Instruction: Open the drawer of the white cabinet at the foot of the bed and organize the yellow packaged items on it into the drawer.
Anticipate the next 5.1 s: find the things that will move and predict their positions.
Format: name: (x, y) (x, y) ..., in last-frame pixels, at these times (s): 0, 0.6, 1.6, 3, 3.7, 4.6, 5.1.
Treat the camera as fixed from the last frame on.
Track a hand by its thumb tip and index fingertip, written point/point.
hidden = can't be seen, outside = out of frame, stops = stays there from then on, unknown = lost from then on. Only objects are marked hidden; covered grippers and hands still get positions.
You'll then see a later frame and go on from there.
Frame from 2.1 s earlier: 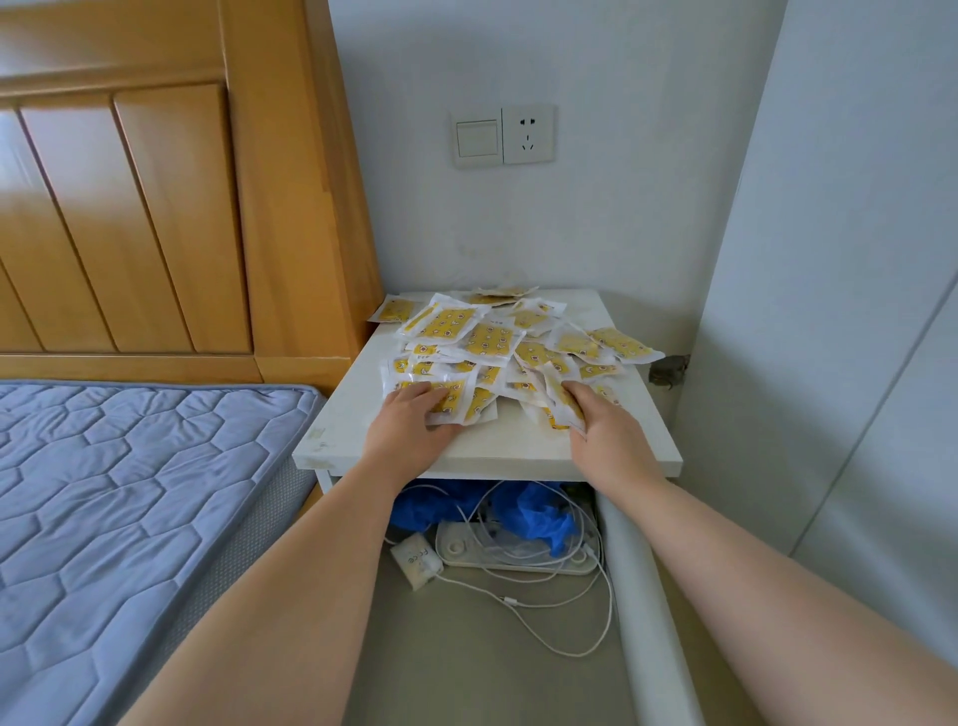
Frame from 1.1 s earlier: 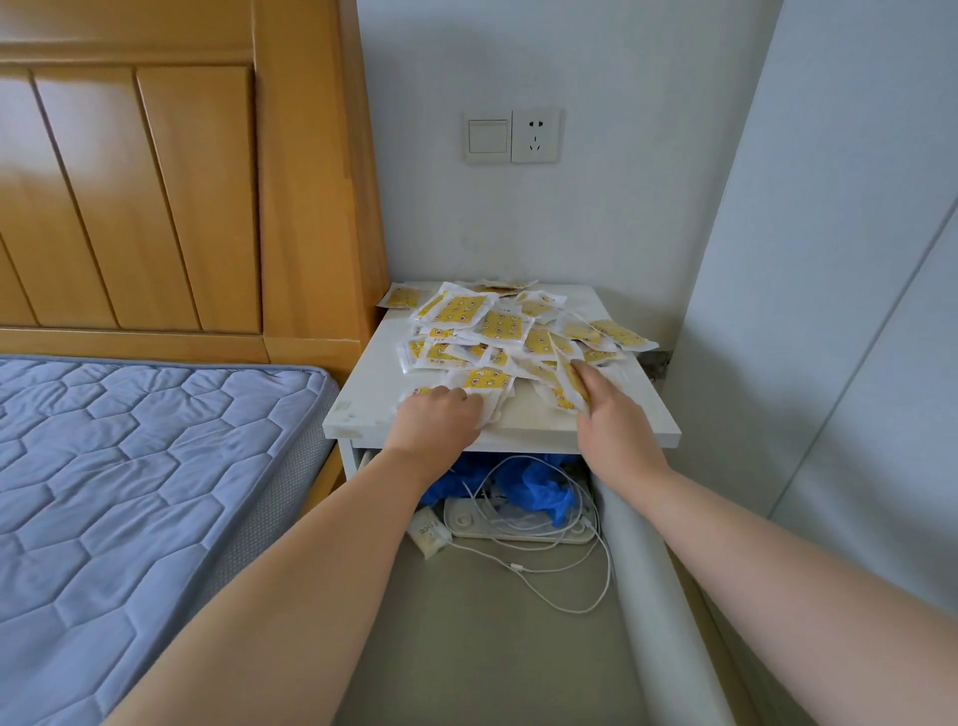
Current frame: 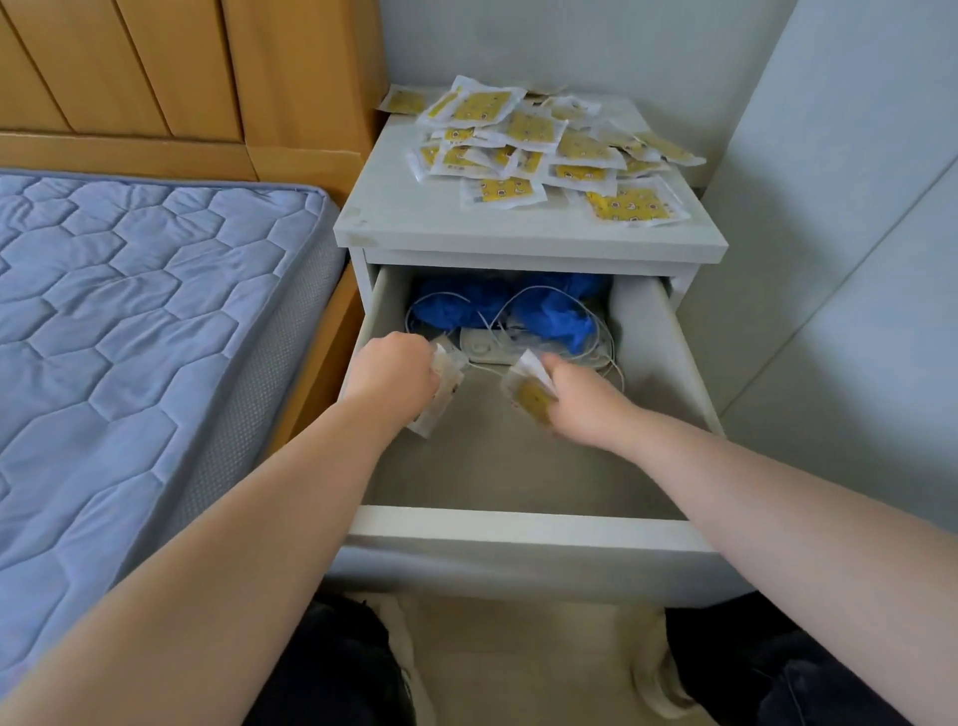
yellow and white packets: (531, 389) (505, 494) (505, 494) (492, 518) (488, 517) (495, 521) (487, 522)
yellow and white packets: (440, 383) (521, 382) (502, 388) (415, 521) (423, 519) (414, 524) (414, 524)
left hand: (422, 360)/(420, 373) (491, 363)/(494, 372) (490, 373)/(484, 377) (432, 508)/(424, 478) (438, 501)/(435, 475) (433, 507)/(425, 478) (436, 507)/(420, 478)
right hand: (540, 402)/(531, 384) (547, 351)/(520, 407) (521, 376)/(516, 361) (480, 508)/(486, 476) (497, 505)/(487, 448) (499, 504)/(504, 487) (485, 497)/(522, 484)

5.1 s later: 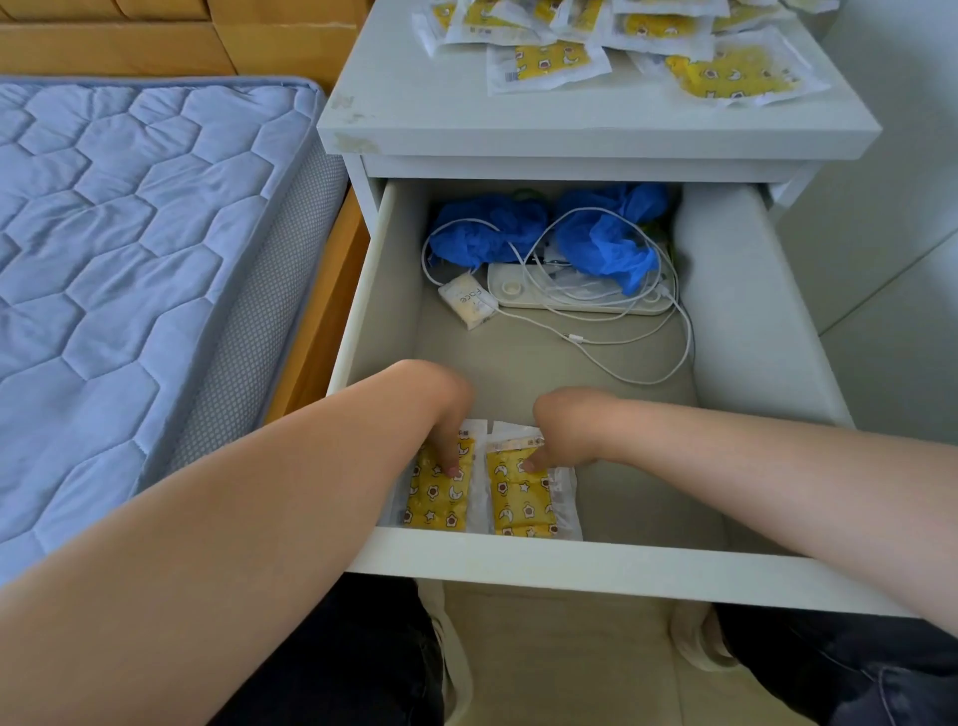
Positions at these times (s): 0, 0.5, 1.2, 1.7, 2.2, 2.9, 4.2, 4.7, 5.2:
yellow and white packets: (521, 488) (516, 463) stops
yellow and white packets: (440, 484) (441, 458) stops
yellow and white packets: outside outside outside outside (654, 13) (642, 48) (688, 9) (639, 58) outside
yellow and white packets: outside outside outside outside outside (566, 46) (544, 67) stops
left hand: (462, 473)/(445, 436) (485, 395)/(480, 377) (572, 86)/(563, 1) (572, 53)/outside (565, 32)/outside (550, 16)/(515, 3) (548, 61)/(513, 4) (549, 63)/(515, 5) (554, 61)/outside
right hand: (519, 461)/(562, 448) (556, 387)/(550, 367) (751, 78)/(760, 29) (645, 33)/outside outside (656, 37)/outside outside/(711, 4) (632, 16)/(700, 5) outside

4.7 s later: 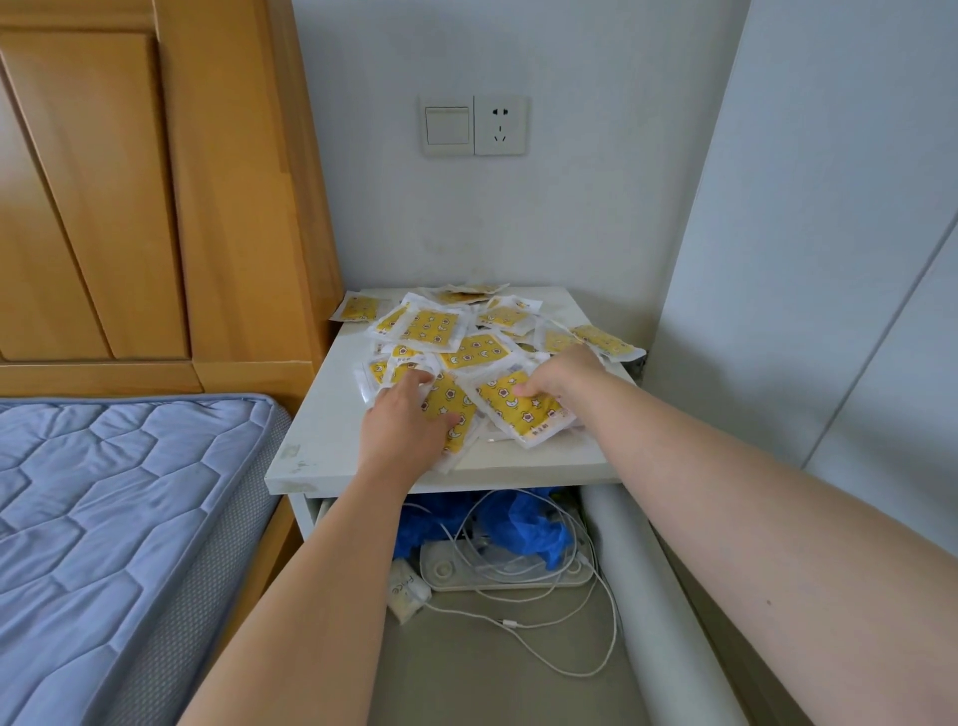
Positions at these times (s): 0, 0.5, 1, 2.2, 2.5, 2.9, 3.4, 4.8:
yellow and white packets: (519, 401) (565, 368) (558, 385) (558, 507) (548, 571) (568, 690) outside outside
yellow and white packets: (449, 410) (451, 409) (431, 327) (472, 511) (458, 599) (426, 603) (446, 611) (548, 654)
left hand: (455, 410)/(428, 373) (458, 410)/(422, 365) (441, 319)/(422, 333) (501, 541)/(495, 514) (476, 602)/(482, 606) (433, 602)/(423, 610) (451, 612)/(441, 613) outside/(501, 707)
right hand: (508, 384)/(553, 370) (561, 355)/(581, 364) (569, 365)/(584, 360) (568, 517)/(562, 507) (552, 591)/(550, 578) (554, 701)/(577, 688) outside (557, 674)/(562, 659)

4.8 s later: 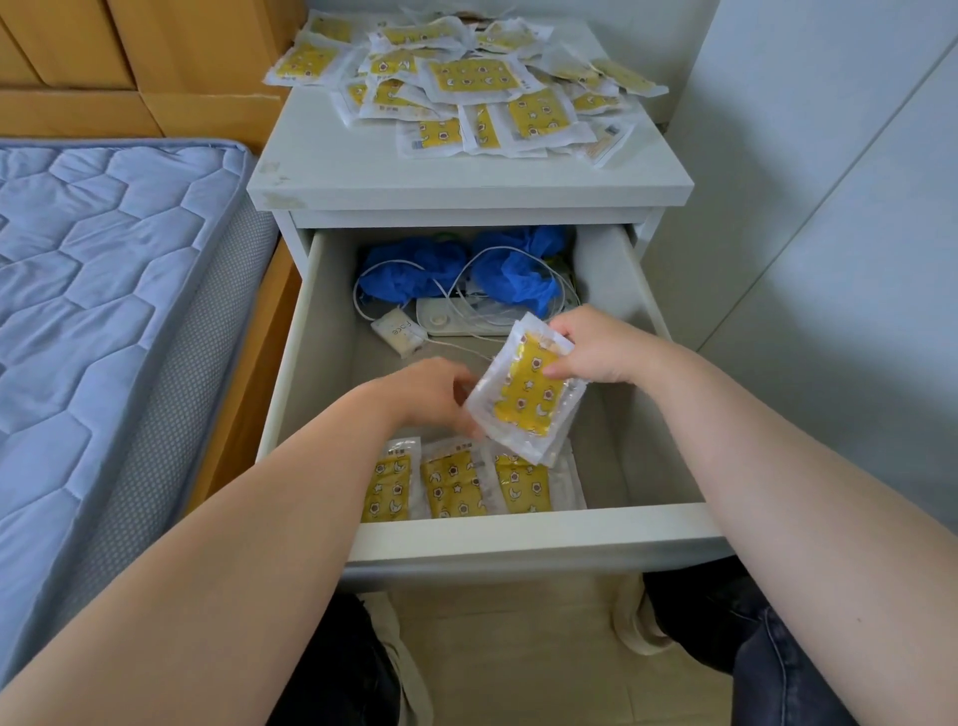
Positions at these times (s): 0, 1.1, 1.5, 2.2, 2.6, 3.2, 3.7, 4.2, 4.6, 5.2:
yellow and white packets: (530, 386) (582, 457) stops
yellow and white packets: (473, 75) (473, 75) (473, 75) (473, 75) (461, 85) (548, 111) (532, 125) (528, 80) (584, 87) (578, 101)
yellow and white packets: (404, 63) (404, 63) (404, 63) (404, 63) (404, 63) (404, 63) (404, 63) (404, 63) (404, 63) (422, 70)
left hand: (484, 435)/(488, 402) (484, 406)/(490, 375) (481, 238)/(503, 204) (433, 121)/(399, 64) (434, 131)/(414, 94) (432, 133)/(412, 97) (430, 133)/(412, 100) (429, 134)/(409, 99) (426, 124)/(396, 65) (451, 64)/(419, 16)
right hand: (537, 375)/(543, 367) (562, 392)/(545, 369) (584, 236)/(565, 227) (537, 92)/(549, 57) (462, 109)/(449, 50) (522, 80)/(559, 97) (508, 110)/(580, 71) (508, 32)/(562, 43) (579, 46)/(603, 58) (578, 64)/(595, 59)

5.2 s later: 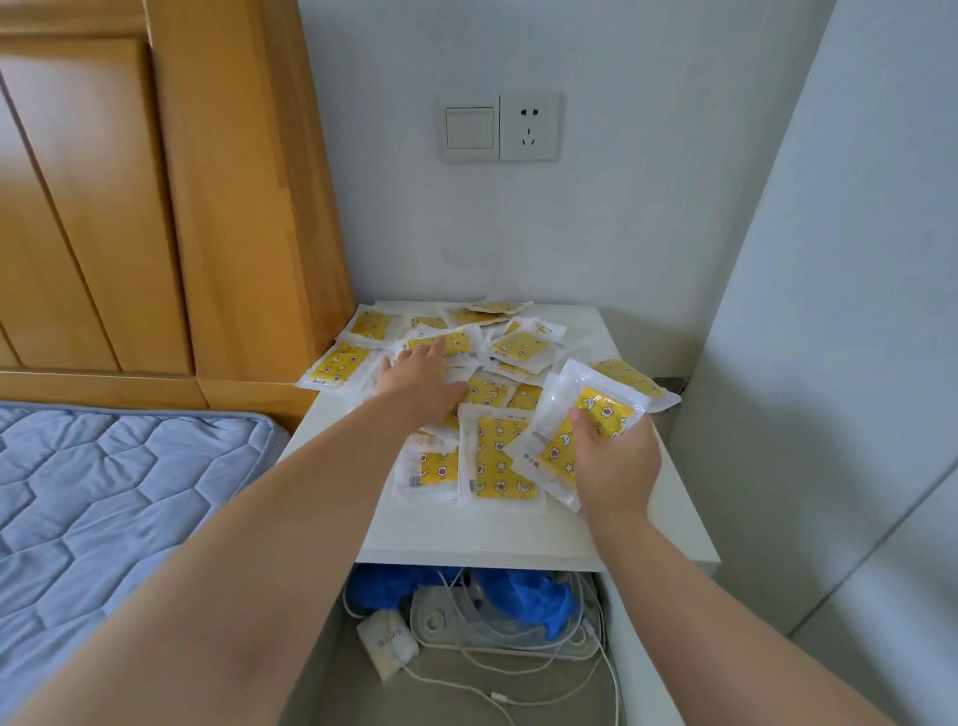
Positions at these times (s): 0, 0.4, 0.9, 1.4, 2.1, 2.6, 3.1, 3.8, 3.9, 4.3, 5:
yellow and white packets: (584, 431) (582, 432) (582, 429) (582, 429) (570, 434) (593, 518) outside outside outside outside outside
yellow and white packets: (439, 377) (425, 386) (425, 395) (409, 405) (387, 414) (452, 511) outside outside outside (326, 722) outside
left hand: (464, 378)/(440, 335) (459, 387)/(436, 362) (466, 393)/(437, 389) (422, 419)/(357, 385) (375, 415)/(366, 384) (449, 519)/(461, 440) outside/(571, 604) outside/(354, 700) outside/(347, 674) (334, 698)/(337, 638) outside/(383, 702)
right hand: (581, 405)/(599, 395) (580, 407)/(604, 396) (575, 406)/(600, 394) (576, 406)/(603, 392) (565, 409)/(588, 394) (562, 483)/(551, 473) outside/(658, 686) outside outside outside outside/(443, 656)

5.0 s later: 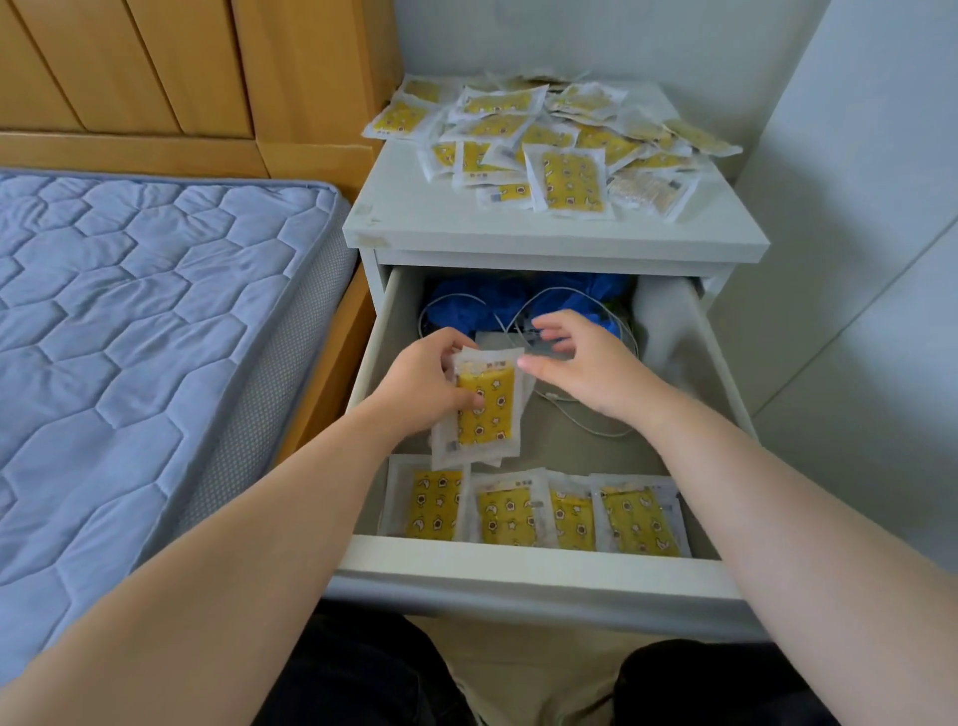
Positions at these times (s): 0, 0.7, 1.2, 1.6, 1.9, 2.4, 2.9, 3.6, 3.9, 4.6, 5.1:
yellow and white packets: (507, 513) (535, 514) (514, 520) (513, 522) (521, 519) (515, 510) (515, 510) (515, 510) hidden hidden hidden
yellow and white packets: (485, 404) (438, 509) (439, 514) (442, 517) (440, 513) (439, 511) (439, 511) hidden hidden hidden hidden
yellow and white packet: (700, 138) (700, 138) (700, 138) (700, 138) (700, 138) (700, 138) (700, 138) (690, 126) (662, 131) (653, 133) (652, 139)
left hand: (486, 396)/(479, 352) (446, 512)/(464, 454) (454, 534)/(457, 485) (453, 539)/(470, 477) (451, 537)/(470, 466) (502, 406)/(516, 373) (541, 216)/(529, 161) (547, 185)/(548, 138) (551, 176)/(553, 146) (549, 186)/(553, 148) (548, 190)/(552, 150)
right hand: (516, 356)/(525, 324) (534, 478)/(548, 470) (498, 519)/(500, 474) (494, 555)/(492, 477) (489, 537)/(484, 451) (542, 409)/(547, 388) (677, 238)/(663, 209) (697, 123)/(710, 115) (666, 127)/(678, 103) (679, 88)/(679, 111) (633, 130)/(674, 146)

